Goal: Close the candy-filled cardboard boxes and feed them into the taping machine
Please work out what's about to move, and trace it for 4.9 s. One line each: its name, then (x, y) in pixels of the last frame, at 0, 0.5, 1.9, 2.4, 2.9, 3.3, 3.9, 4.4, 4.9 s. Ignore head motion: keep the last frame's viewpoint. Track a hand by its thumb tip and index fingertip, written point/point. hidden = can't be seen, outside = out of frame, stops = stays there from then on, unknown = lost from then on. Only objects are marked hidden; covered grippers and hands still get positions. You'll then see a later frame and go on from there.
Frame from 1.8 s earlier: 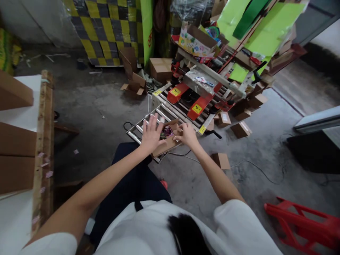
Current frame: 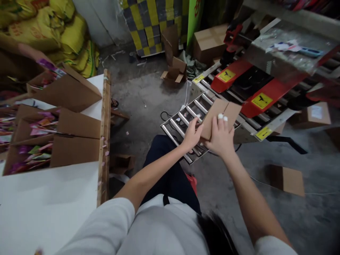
candy-filled cardboard box: (220, 122) (238, 94) hidden hidden hidden hidden hidden hidden hidden
candy-filled cardboard box: (48, 154) (48, 154) (13, 185) (206, 136) (202, 135) (200, 134) (205, 135) (245, 86) hidden
candy-filled cardboard box: (53, 125) (53, 125) (53, 125) (53, 125) (53, 125) (53, 125) (53, 125) (53, 125) (40, 135)
left hand: (203, 125)/(201, 117) (62, 187)/(61, 188) unknown
right hand: (201, 136)/(215, 116) (194, 119)/(203, 107) (98, 166)/(97, 165) (233, 128)/(239, 121) (221, 122)/(217, 125) (218, 119)/(221, 110) (182, 150)/(195, 132) (212, 104)/(228, 88) (160, 139)/(159, 133)

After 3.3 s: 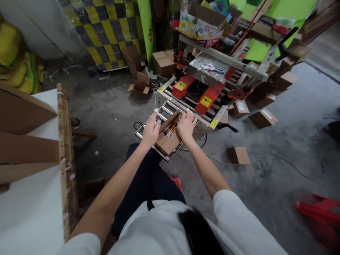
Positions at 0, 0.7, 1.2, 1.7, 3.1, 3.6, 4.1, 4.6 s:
candy-filled cardboard box: (170, 134) (174, 134) (193, 95) hidden hidden hidden hidden hidden
candy-filled cardboard box: (27, 150) (27, 150) (27, 150) outside (176, 133) (168, 141) (170, 139) (174, 136)
left hand: (164, 126)/(166, 119) (165, 135)/(168, 129) (76, 172)/(73, 166) outside unknown
right hand: (181, 120)/(182, 114) (159, 153)/(166, 134) (176, 110)/(184, 97) (136, 148)/(134, 142) (189, 128)/(190, 116) (176, 147)/(174, 135) (176, 131)/(176, 128) (168, 131)/(167, 132)

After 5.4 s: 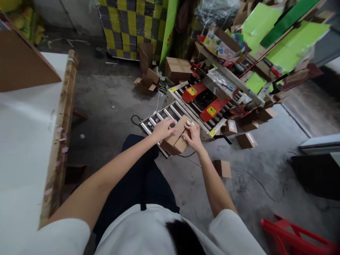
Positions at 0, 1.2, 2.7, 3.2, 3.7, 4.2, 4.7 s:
candy-filled cardboard box: hidden outside (169, 122) (184, 131) (184, 131) (184, 134) (183, 140)
left hand: (177, 130)/(177, 126) outside (148, 129)/(147, 112) (176, 137)/(185, 131) (180, 136)/(185, 130) (176, 135)/(171, 121) (178, 136)/(171, 136)
right hand: (183, 133)/(184, 125) (166, 128)/(166, 122) unknown

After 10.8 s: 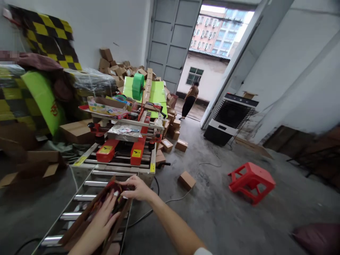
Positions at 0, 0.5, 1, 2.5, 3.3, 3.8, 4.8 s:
candy-filled cardboard box: (101, 216) (104, 218) (104, 214) (98, 219) (100, 222) (103, 218) (120, 154)
left hand: (117, 209)/(118, 192) (116, 208)/(119, 194) (110, 210)/(112, 196) (105, 222)/(66, 230) (99, 231)/(94, 224) (88, 239)/(85, 227) outside
right hand: (120, 196)/(120, 182) (117, 196)/(117, 192) (113, 197)/(118, 187) (101, 209)/(104, 203) (102, 198)/(106, 180) (97, 226)/(100, 196) (107, 186)/(105, 170)

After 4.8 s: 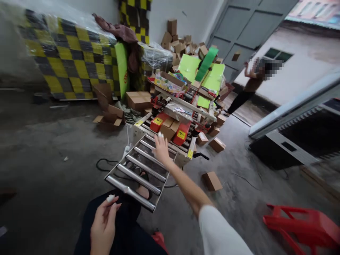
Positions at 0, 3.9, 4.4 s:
left hand: (114, 203)/(112, 197) (165, 178)/(167, 161) unknown

